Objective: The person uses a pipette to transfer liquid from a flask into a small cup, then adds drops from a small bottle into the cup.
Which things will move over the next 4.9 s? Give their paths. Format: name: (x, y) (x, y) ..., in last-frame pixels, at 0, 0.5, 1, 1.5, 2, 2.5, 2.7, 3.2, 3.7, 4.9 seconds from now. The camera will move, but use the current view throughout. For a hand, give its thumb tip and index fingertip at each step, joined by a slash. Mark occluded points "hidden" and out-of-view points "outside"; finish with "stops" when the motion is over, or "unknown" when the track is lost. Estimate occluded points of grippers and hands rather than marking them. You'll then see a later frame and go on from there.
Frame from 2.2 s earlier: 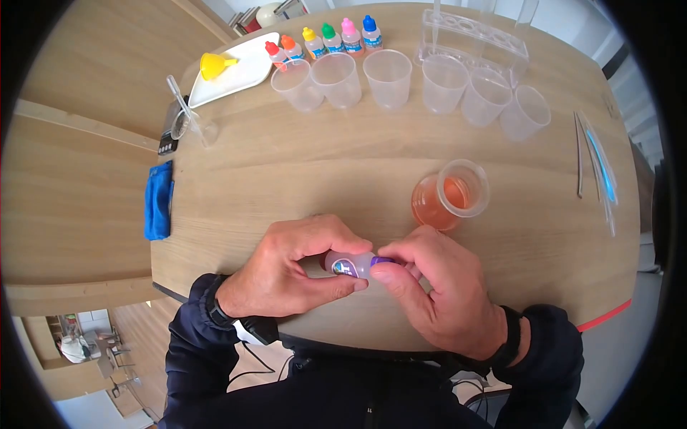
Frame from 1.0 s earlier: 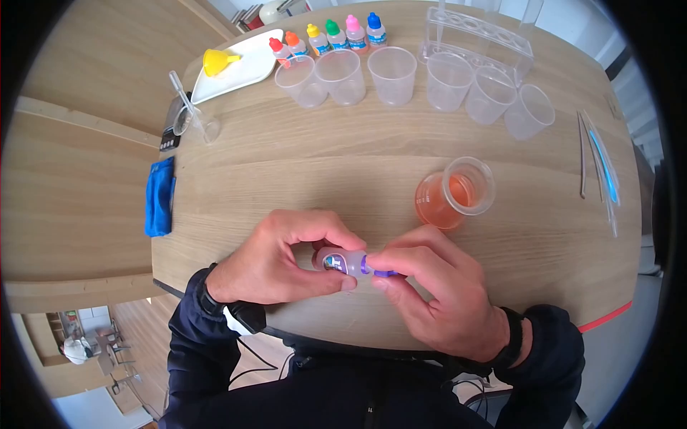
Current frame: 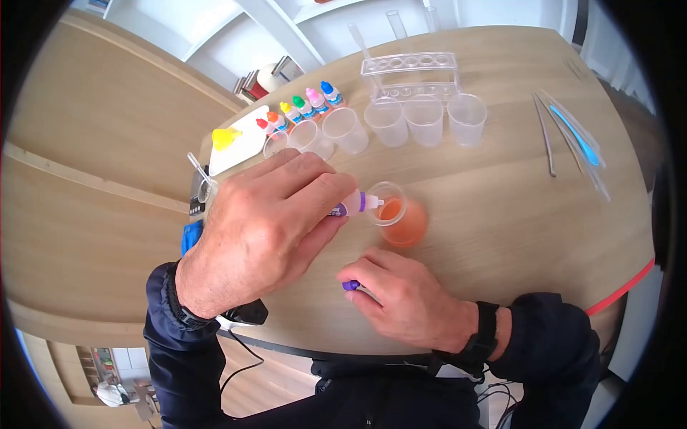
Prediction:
small dropper bottle with purple label: (346, 205) (352, 202) (290, 218) (321, 268) (332, 279) (338, 290) (336, 287) (339, 293) (335, 299) (332, 293)
purple bottle cap: (350, 285) (351, 287) (352, 282) (352, 270) (353, 277) (361, 286) (352, 284) (359, 291) (349, 297) (348, 293)
left hand: (327, 218)/(346, 189) (331, 214)/(352, 186) (305, 235)/(301, 206) (325, 285)/(327, 256) (330, 293)/(332, 264) (332, 300)/(335, 274) (329, 299)/(332, 272) (330, 302)/(335, 279) (329, 309)/(333, 285) (336, 302)/(342, 279)
right hand: (354, 292)/(351, 283) (355, 294)/(352, 284) (354, 290)/(352, 279) (352, 280)/(342, 259) (355, 284)/(340, 267) (358, 302)/(356, 288) (336, 293)/(348, 282) (352, 303)/(366, 297) (336, 306)/(352, 301) (333, 306)/(363, 305)

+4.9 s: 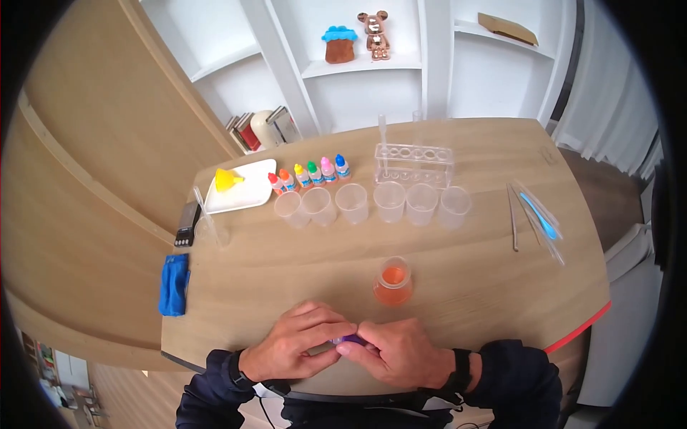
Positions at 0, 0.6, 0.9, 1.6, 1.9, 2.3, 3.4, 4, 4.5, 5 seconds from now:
small dropper bottle with purple label: (337, 340) (328, 155) (357, 145) (363, 167) stops
purple bottle cap: (354, 340) (328, 144) (355, 133) (360, 155) stops
small clear beaker: (214, 233) (214, 233) (214, 233) (214, 233) (214, 233) (214, 233) (214, 233) (209, 230) (214, 231) (291, 279)
clear plastic pipette: (205, 211) (205, 211) (205, 211) (205, 211) (205, 211) (205, 211) (205, 211) (204, 205) (207, 206) (298, 255)
left hand: (340, 347)/(354, 328) (338, 156)/(331, 147) (364, 144)/(355, 138) (364, 162)/(356, 155) (362, 164)/(355, 156) (348, 148)/(338, 131) (178, 227)/(174, 223) (219, 234)/(199, 216) (226, 238)/(203, 214) (304, 299)/(280, 246)
right hand: (342, 350)/(366, 349) (344, 354)/(367, 350) (346, 351)/(368, 349) (345, 349)/(364, 347) (347, 350)/(363, 346) (345, 350)/(363, 349) (343, 349)/(357, 350) (344, 358)/(366, 357) (417, 318)/(445, 259) (376, 307)/(392, 237)

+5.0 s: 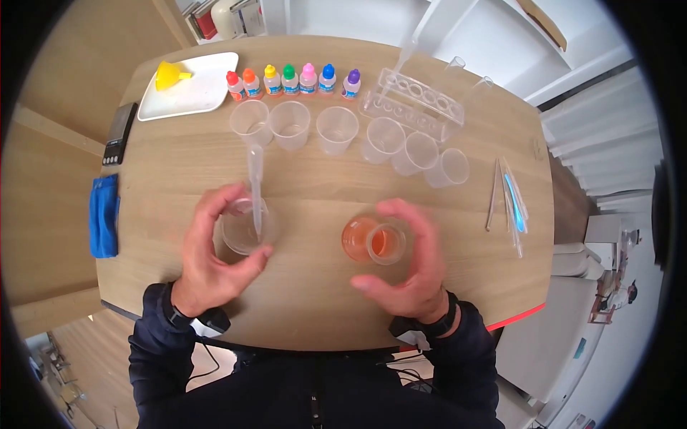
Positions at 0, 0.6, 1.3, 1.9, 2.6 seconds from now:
small clear beaker: (248, 225) (265, 241) (265, 239) (244, 224) (131, 159)
clear plastic pipette: (257, 191) (280, 207) (280, 206) (253, 188) (122, 127)
left hand: (263, 251)/(236, 184) (278, 260)/(265, 204) (277, 259)/(266, 202) (262, 246)/(237, 183) (153, 160)/(120, 136)
right hand: (354, 276)/(395, 204) (352, 266)/(378, 210) (355, 265)/(377, 211) (353, 263)/(373, 216) (358, 264)/(374, 216)

